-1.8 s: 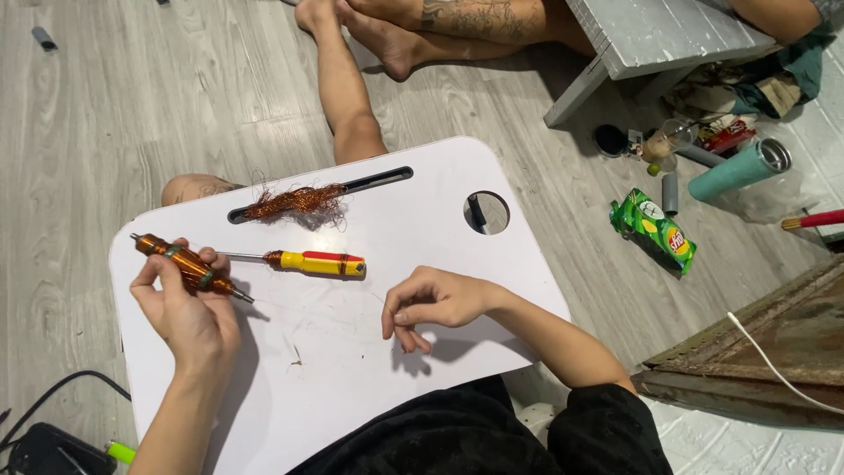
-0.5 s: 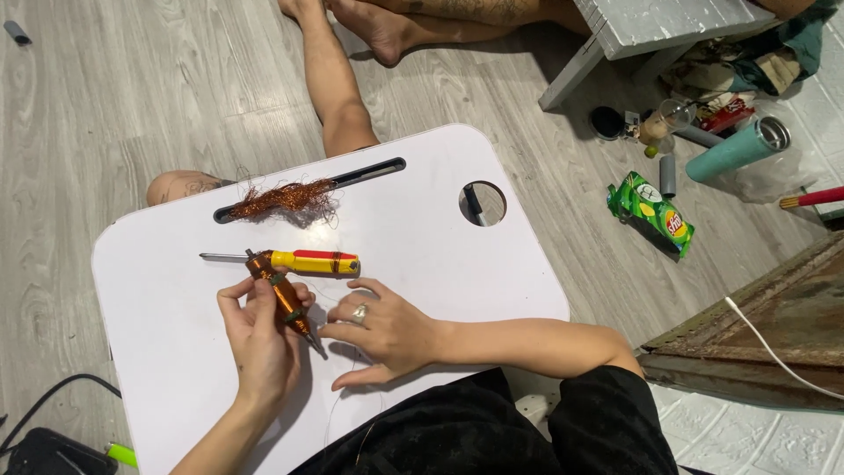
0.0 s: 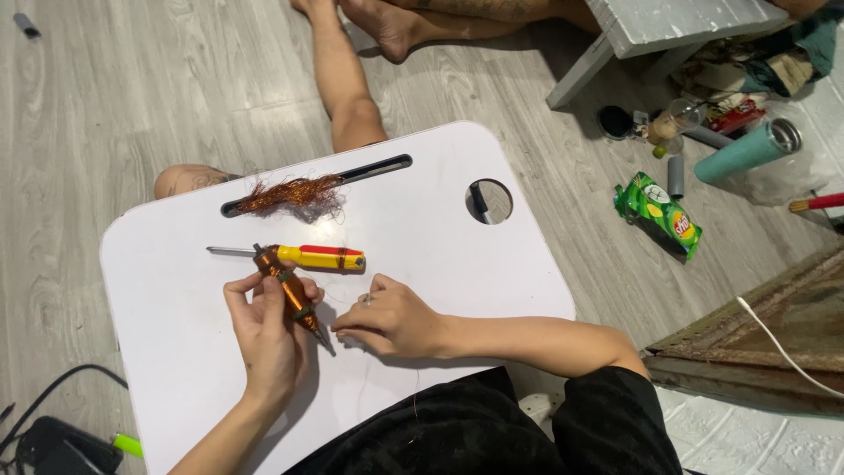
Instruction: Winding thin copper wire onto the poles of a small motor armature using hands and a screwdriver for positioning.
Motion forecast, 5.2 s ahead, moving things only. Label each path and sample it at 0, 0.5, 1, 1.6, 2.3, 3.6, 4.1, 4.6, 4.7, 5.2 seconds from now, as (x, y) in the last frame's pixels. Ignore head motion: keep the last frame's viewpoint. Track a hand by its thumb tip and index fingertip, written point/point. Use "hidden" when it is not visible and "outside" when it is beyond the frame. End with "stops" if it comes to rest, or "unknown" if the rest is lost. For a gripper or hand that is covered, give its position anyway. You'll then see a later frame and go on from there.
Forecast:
copper-wound motor armature: (293, 296) (260, 279) (203, 272) (230, 275) (332, 293) (327, 292) (354, 327) (352, 308) (349, 304) (359, 309)
thin copper wire strand: (365, 376) (348, 375) (361, 305) (396, 266) (373, 290) (372, 307) (378, 289) (382, 297) (378, 297) hidden
left hand: (273, 281)/(267, 274) (231, 264)/(229, 269) (161, 258)/(164, 263) (196, 256)/(214, 254) (338, 304)/(334, 288) (330, 296)/(329, 284) (363, 353)/(364, 319) (365, 322)/(363, 295) (363, 319)/(359, 293) (371, 319)/(369, 281)
right hand: (341, 338)/(339, 334) (349, 340)/(338, 342) (390, 271)/(379, 277) (442, 248)/(430, 244) (397, 267)/(385, 254) (400, 286)/(391, 281) (400, 280)/(393, 273) (395, 283)/(400, 283) (391, 283)/(391, 284) (374, 271)/(372, 273)

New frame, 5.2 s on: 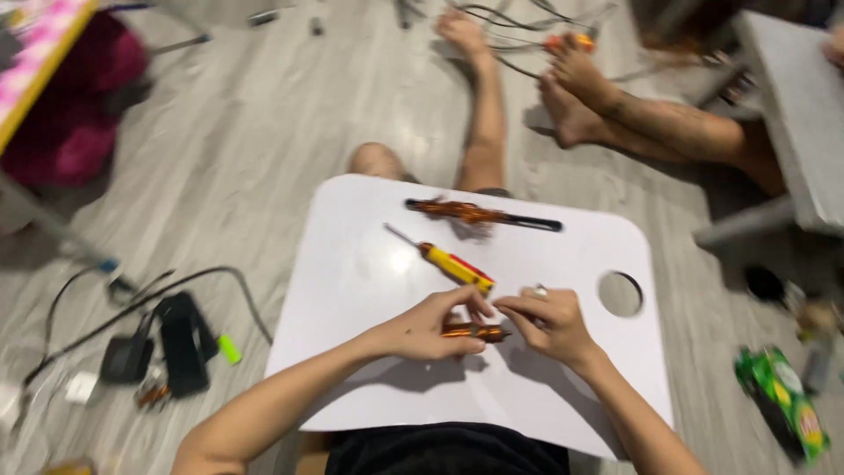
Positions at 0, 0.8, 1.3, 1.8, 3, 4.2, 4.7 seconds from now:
copper-wound motor armature: (472, 331) (454, 279) (463, 326) (455, 300) (450, 272) (452, 291) (444, 277)
thin copper wire strand: hidden hidden (481, 300) (517, 283) (484, 299) (510, 271) (518, 269)
left hand: (482, 344)/(488, 312) (458, 281)/(467, 252) (474, 339)/(478, 303) (470, 310)/(471, 292) (456, 277)/(454, 262) (472, 301)/(470, 276) (461, 283)/(460, 264)
right hand: (502, 305)/(499, 306) (493, 295)/(495, 302) (489, 299)/(487, 301) (493, 303)/(482, 308) (493, 302)/(488, 301) (525, 271)/(519, 264) (547, 264)/(534, 245)

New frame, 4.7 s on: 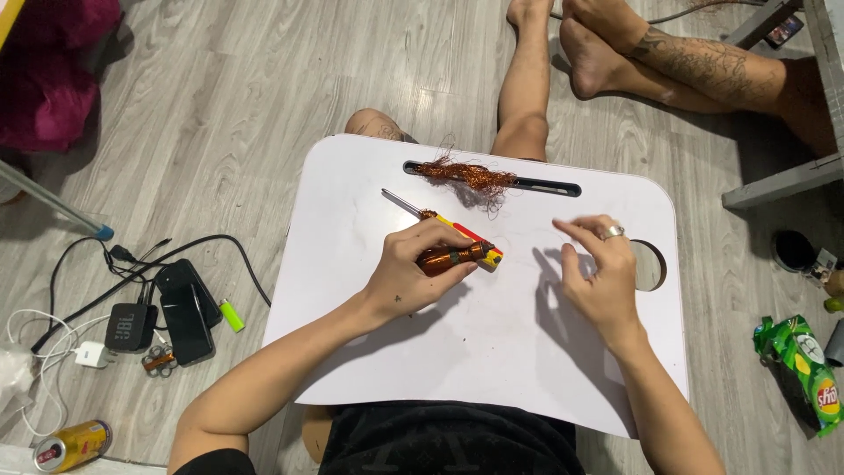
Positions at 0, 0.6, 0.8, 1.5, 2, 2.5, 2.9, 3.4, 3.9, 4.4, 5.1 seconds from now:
copper-wound motor armature: (452, 259) (462, 272) (460, 272) (465, 278) (461, 267) (464, 291) (467, 335) (469, 322) (467, 326) (469, 305) (466, 276)
thin copper wire strand: (533, 251) (498, 276) (498, 277) (497, 277) (479, 291) (487, 298) (494, 304) (507, 300) (505, 296) (512, 280) (486, 295)
left hand: (471, 265)/(470, 244) (477, 282)/(477, 264) (476, 282)/(476, 264) (476, 282)/(485, 257) (472, 275)/(473, 260) (471, 307)/(476, 285) (469, 360)/(478, 301) (477, 342)/(484, 321) (478, 353)/(483, 334) (480, 329)/(483, 298) (470, 288)/(474, 278)
right hand: (566, 244)/(552, 223) (497, 280)/(500, 243) (499, 286)/(492, 277) (501, 276)/(500, 275) (479, 299)/(478, 302) (497, 302)/(483, 291) (512, 284)/(505, 287) (523, 297)/(522, 290) (522, 291)/(524, 282) (535, 278)/(541, 271) (502, 305)/(497, 299)

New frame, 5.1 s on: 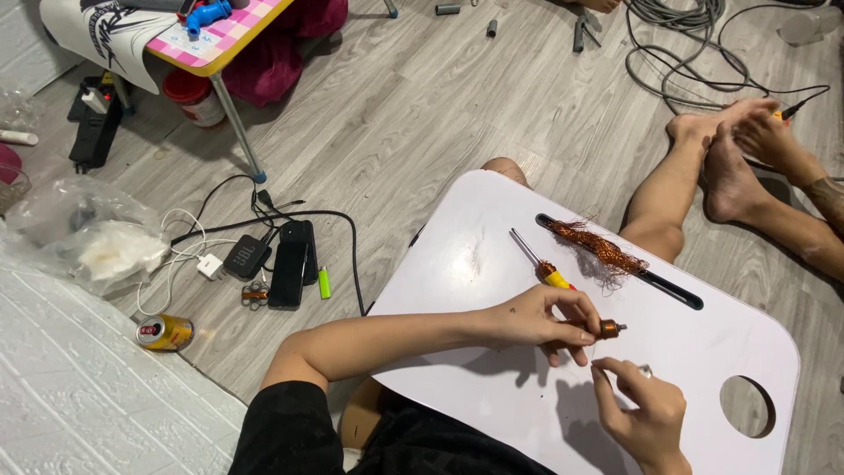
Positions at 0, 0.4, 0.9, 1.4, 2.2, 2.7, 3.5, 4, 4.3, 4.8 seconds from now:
copper-wound motor armature: (587, 330) (585, 371) (574, 378) (579, 326) (575, 369) (590, 365) (595, 345) (580, 347) (592, 345) (566, 368)
thin copper wire strand: (593, 356) (593, 357) (590, 364) (596, 349) hidden hidden (638, 338) (635, 359) (624, 347) (608, 353)
left hand: (588, 342)/(593, 334) (575, 386)/(598, 338) (570, 398)/(592, 339) (584, 344)/(584, 336) (569, 390)/(577, 372) (584, 372)/(607, 334) (591, 353)/(605, 309) (587, 364)/(588, 353) (587, 351)/(608, 327) (570, 384)/(581, 369)
right hand: (599, 374)/(598, 366) (613, 386)/(600, 361) (600, 368)/(609, 361) (615, 361)/(607, 356) (600, 368)/(601, 362) (615, 376)/(602, 355) (619, 350)/(614, 360) (616, 362)/(614, 364) (616, 352)/(611, 364) (602, 361)/(619, 378)

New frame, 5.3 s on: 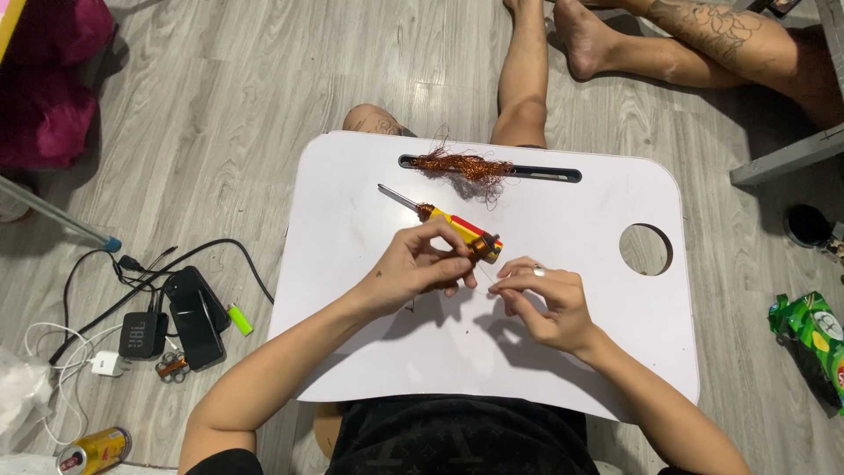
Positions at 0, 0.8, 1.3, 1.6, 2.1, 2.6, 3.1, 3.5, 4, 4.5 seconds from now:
copper-wound motor armature: (470, 256) (466, 264) (487, 324) (477, 319) (466, 260) (432, 246) (416, 236) (405, 225) (391, 215) (359, 201)
thin copper wire strand: (487, 281) (484, 276) (493, 289) (499, 297) (487, 300) (474, 303) (461, 306) (458, 294) stops
left hand: (463, 263)/(464, 257) (466, 270)/(469, 211) (483, 331)/(492, 297) (475, 337)/(486, 312) (465, 264)/(477, 251) (427, 217)/(432, 189) (404, 216)/(404, 186) (393, 203)/(387, 175) (386, 194)/(377, 165) (352, 180)/(339, 159)
right hand: (503, 290)/(493, 296) (496, 277)/(485, 278) (492, 280)/(494, 282) (503, 284)/(505, 283) (490, 286)/(493, 291) (468, 319)/(468, 328) (492, 335)/(483, 346) (507, 355)/(498, 367) (537, 400)/(530, 401) (557, 414)/(552, 422)

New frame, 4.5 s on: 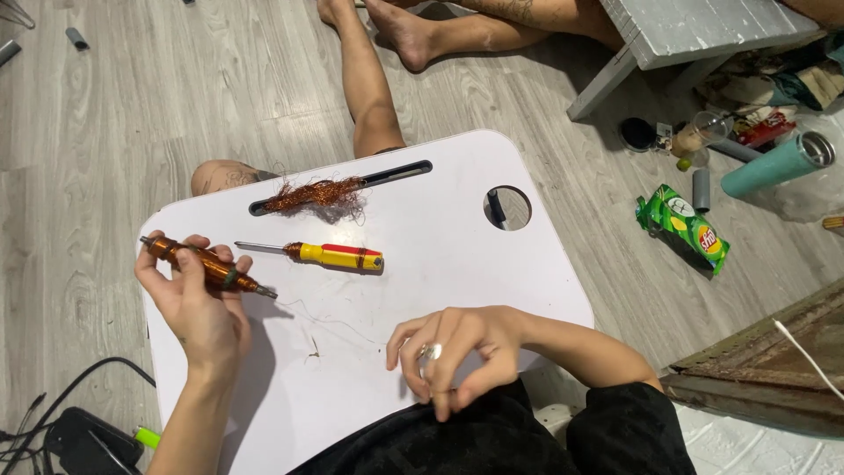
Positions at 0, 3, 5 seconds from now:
copper-wound motor armature: (207, 267) (174, 260) (345, 286)
thin copper wire strand: (336, 330) (387, 217) (417, 303)
left hand: (188, 249)/(165, 231) (152, 237)/(127, 213) (352, 290)/(361, 268)
right hand: (453, 404)/(453, 412) (579, 202)/(576, 202) unknown

